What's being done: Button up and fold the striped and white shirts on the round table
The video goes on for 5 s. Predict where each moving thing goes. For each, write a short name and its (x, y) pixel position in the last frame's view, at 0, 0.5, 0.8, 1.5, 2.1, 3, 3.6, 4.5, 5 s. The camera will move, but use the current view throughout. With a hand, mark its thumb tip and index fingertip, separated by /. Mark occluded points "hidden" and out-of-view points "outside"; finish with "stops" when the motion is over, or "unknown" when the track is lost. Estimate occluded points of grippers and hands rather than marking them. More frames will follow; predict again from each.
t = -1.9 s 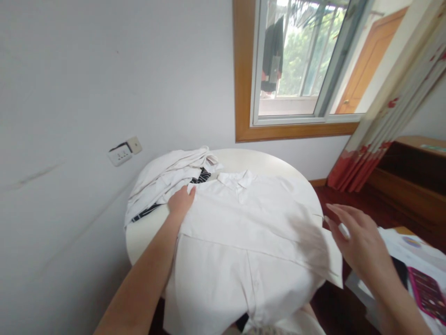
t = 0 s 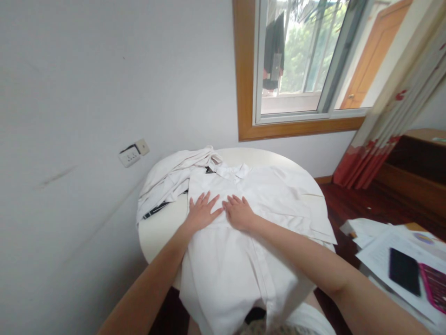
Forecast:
white collared shirt: (247, 233) (247, 233) (247, 233) (247, 233) (247, 233) (246, 225) (245, 223) stops
left hand: (222, 209)/(219, 196) (220, 208)/(218, 196) (219, 207)/(218, 196) (214, 190)/(208, 185) (201, 193)/(196, 184) (191, 190)/(194, 184) (191, 193)/(194, 184) (218, 198)/(216, 189) (218, 198)/(217, 189)
right hand: (226, 210)/(223, 201) (263, 220)/(262, 206) (285, 221)/(289, 207) (237, 210)/(233, 200) (238, 209)/(234, 201) unknown

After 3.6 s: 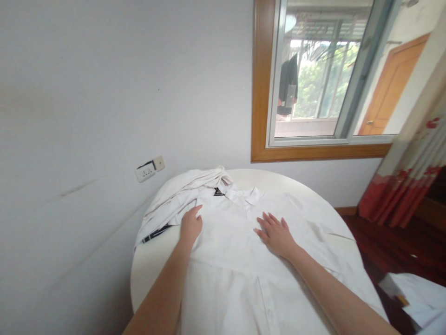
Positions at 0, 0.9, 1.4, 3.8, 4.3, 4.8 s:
white collared shirt: (255, 266) (258, 265) (258, 265) (258, 265) (260, 272) (264, 281)
left hand: (198, 216)/(202, 206) (225, 225)/(225, 214) stops

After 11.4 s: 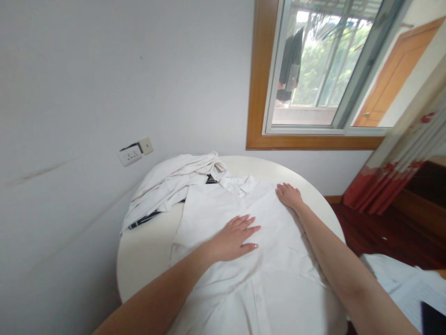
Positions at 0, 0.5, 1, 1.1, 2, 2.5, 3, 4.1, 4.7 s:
white collared shirt: (255, 254) (255, 254) (248, 257) (246, 256) (251, 242) (257, 287) (259, 299) (254, 278) (251, 279)
left hand: (257, 248)/(261, 228) (257, 247)/(261, 228) (190, 194)/(184, 190) (192, 194)/(186, 191) (189, 159)/(190, 157) (175, 268)/(189, 261) (169, 274)/(180, 266) (188, 203)/(186, 211) (193, 201)/(193, 199)

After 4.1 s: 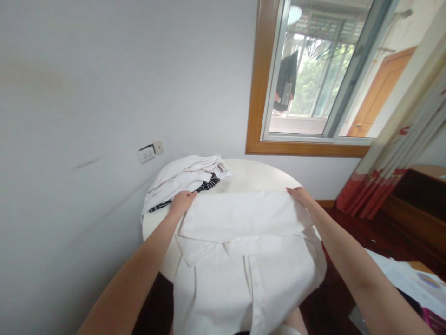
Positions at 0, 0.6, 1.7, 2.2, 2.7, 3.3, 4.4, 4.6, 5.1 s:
white collared shirt: (247, 249) (245, 249) (245, 249) (246, 251) (238, 223) (237, 222) (243, 237) (243, 237) (247, 234)
left hand: (197, 192)/(194, 200) (201, 190)/(200, 190) (212, 198)/(207, 191) (202, 203)/(202, 198) (200, 172)/(199, 168) (211, 209)/(211, 200) (164, 297)/(190, 275) (168, 293)/(192, 273) (169, 267)/(180, 259)
right hand: (286, 188)/(290, 195) (277, 186)/(280, 182) (276, 195)/(278, 190) (284, 199)/(285, 195) (285, 178)/(283, 172) (272, 204)/(271, 197) (327, 258)/(310, 242) (329, 255)/(310, 236) (328, 248)/(318, 246)

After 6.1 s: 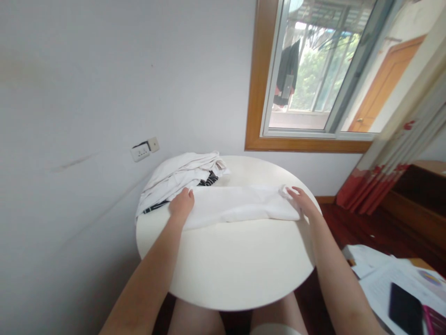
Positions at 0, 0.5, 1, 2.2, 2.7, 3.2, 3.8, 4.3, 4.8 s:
white collared shirt: (241, 205) (242, 204) (241, 207) (241, 207) (241, 207) (241, 207) (242, 211) (265, 206) (285, 193)
left hand: (192, 191)/(189, 194) (192, 192)/(189, 194) (242, 214)/(246, 206) (224, 207)/(220, 198) (229, 202)/(228, 193) (211, 195)/(208, 188) (204, 205)/(203, 196) (198, 198)/(200, 186) (208, 203)/(213, 193)
right hand: (289, 190)/(290, 189) (295, 190)/(296, 195) (254, 217)/(251, 205) (271, 198)/(272, 193) (254, 197)/(255, 189) (277, 192)/(281, 186) (280, 196)/(284, 196) (305, 193)/(307, 192) (286, 202)/(283, 193)

